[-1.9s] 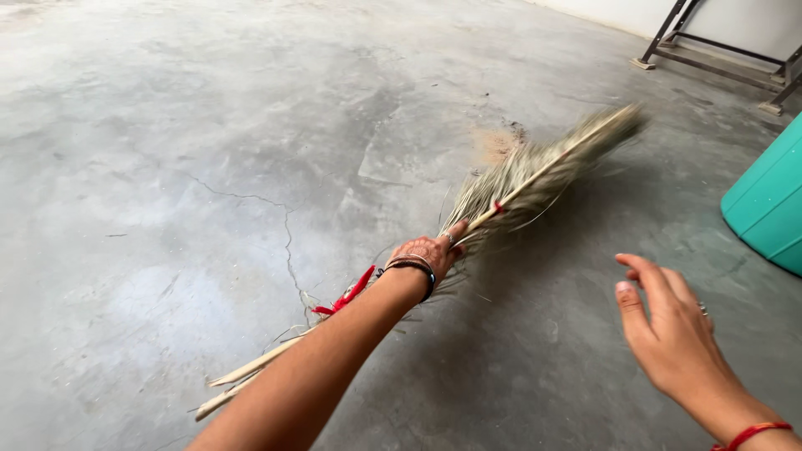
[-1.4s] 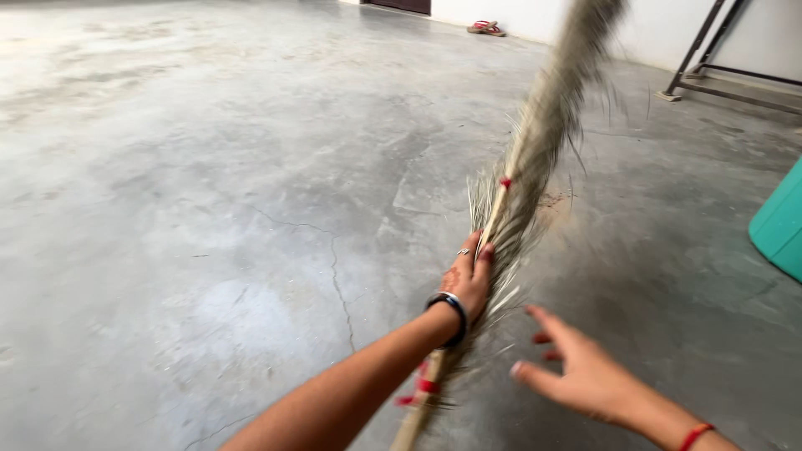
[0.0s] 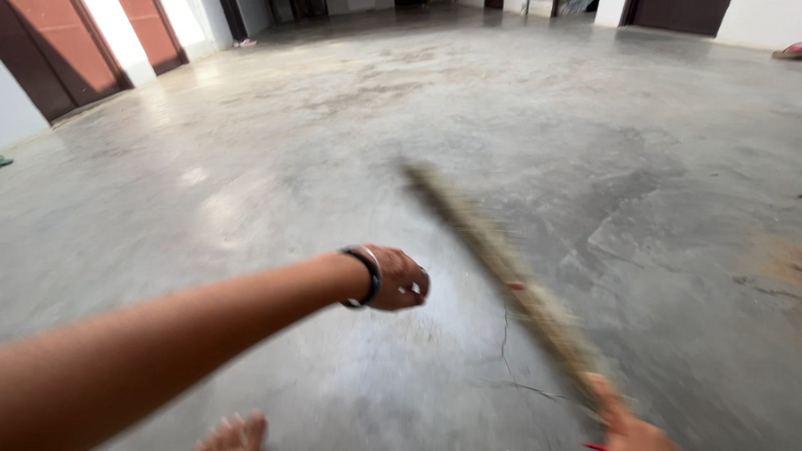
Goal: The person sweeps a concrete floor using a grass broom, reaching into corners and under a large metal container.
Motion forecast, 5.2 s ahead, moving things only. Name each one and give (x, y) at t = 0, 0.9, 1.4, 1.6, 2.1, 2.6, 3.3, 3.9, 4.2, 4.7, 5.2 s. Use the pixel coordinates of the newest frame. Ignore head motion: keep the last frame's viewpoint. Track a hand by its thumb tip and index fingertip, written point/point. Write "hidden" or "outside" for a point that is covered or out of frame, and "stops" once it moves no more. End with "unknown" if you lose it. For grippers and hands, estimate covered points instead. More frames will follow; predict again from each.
grass broom with red ties: (516, 286) hidden hidden (617, 233) (383, 125) (217, 194) (499, 156) (661, 130) (556, 101) (603, 159) outside
left hand: (418, 304)/(419, 299) (384, 215)/(393, 209) (405, 199)/(414, 190) (397, 194)/(413, 190) (355, 158)/(362, 145) (283, 174)/(289, 168) (404, 165)/(406, 160) (442, 146)/(443, 146) (481, 141)/(487, 141) (531, 161)/(541, 163) (614, 162)/(628, 168)

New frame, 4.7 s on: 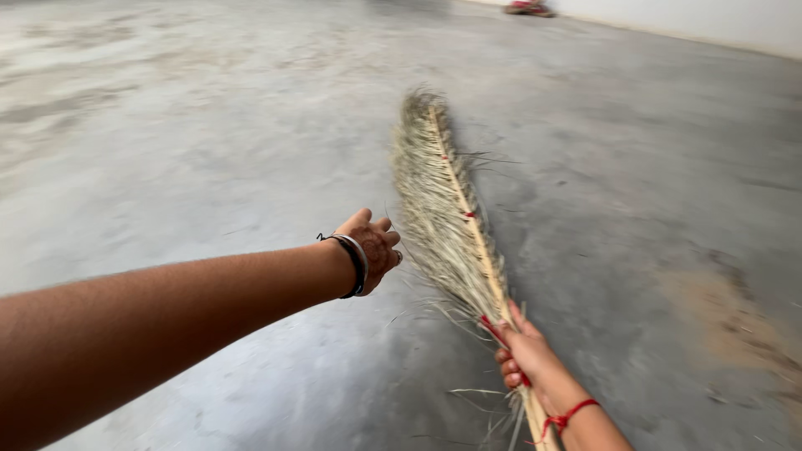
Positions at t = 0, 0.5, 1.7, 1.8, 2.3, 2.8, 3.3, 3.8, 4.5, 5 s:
grass broom with red ties: (459, 215) (757, 294) (515, 217) (570, 229) (390, 117) (134, 176) (350, 137) (610, 146) (481, 121) (669, 185)
left hand: (367, 276)/(382, 266) (509, 260)/(526, 256) (350, 195)/(369, 174) (355, 200)/(376, 175) (311, 206)/(335, 170) (150, 220)/(152, 199) (231, 172)/(229, 161) (389, 123)/(399, 115) (510, 136)/(517, 134) (562, 170)/(571, 171)
right hand: (501, 327)/(511, 306) (735, 422)/(737, 411) (540, 345)/(557, 315) (577, 347)/(603, 320) (415, 238)/(429, 212) (257, 247)/(240, 221) (403, 208)/(401, 190) (582, 200)/(592, 200) (521, 201)/(528, 198) (627, 267)/(642, 275)

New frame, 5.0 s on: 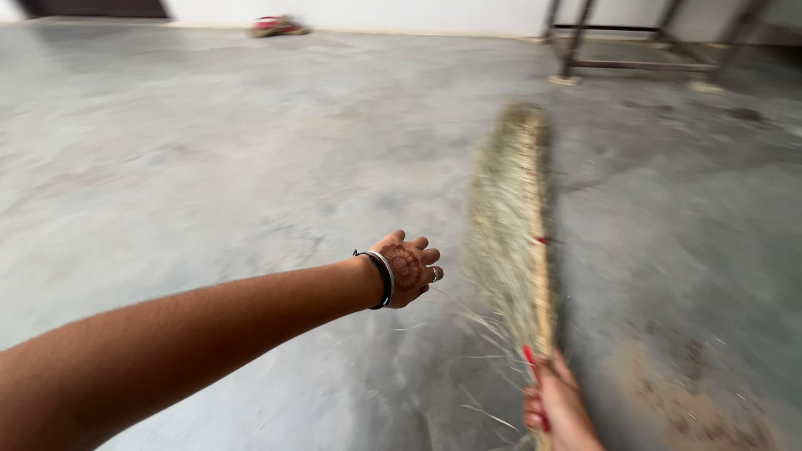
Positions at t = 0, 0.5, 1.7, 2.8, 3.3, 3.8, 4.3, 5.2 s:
grass broom with red ties: (526, 239) (749, 309) outside (672, 275) (479, 291) (746, 333) (463, 189) (402, 100)
left hand: (424, 289)/(432, 276) (550, 288)/(572, 279) (601, 361)/(604, 344) (555, 368)/(560, 341) (548, 297)/(548, 282) (519, 266)/(528, 265) (453, 180)/(467, 176) (319, 160)/(329, 163)
right hand: (537, 361)/(548, 350) outside/(690, 446) outside outside (606, 424)/(612, 397) outside (560, 344)/(558, 289) (438, 199)/(444, 186)

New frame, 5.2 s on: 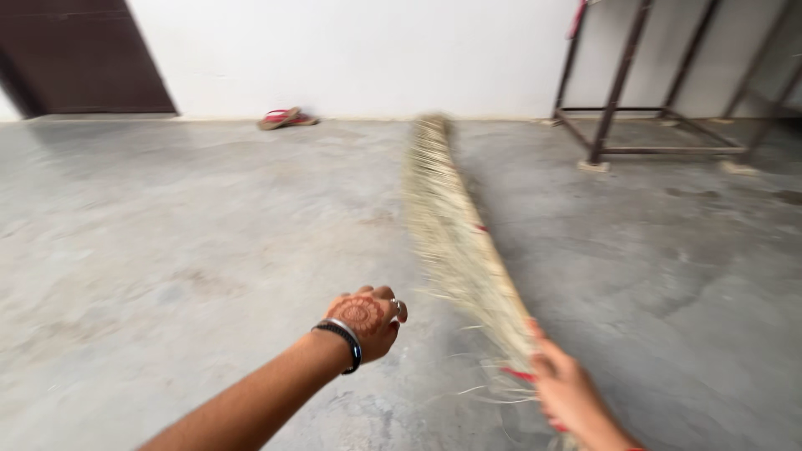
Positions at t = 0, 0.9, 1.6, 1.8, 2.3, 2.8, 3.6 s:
grass broom with red ties: (469, 232) (460, 244) (605, 186) (574, 220) (711, 273) (691, 223) (691, 193)
left hand: (392, 325)/(400, 322) (415, 279)/(411, 283) (453, 233)/(446, 237) (487, 242)/(483, 245) (569, 257)/(570, 262) (588, 271)/(605, 272) (614, 197)/(600, 204)
right hand: (533, 356)/(530, 331) (476, 322)/(466, 336) (558, 261)/(550, 277) (597, 281)/(596, 301) (691, 357)/(677, 375) (701, 317)/(694, 338) (666, 256)/(655, 268)

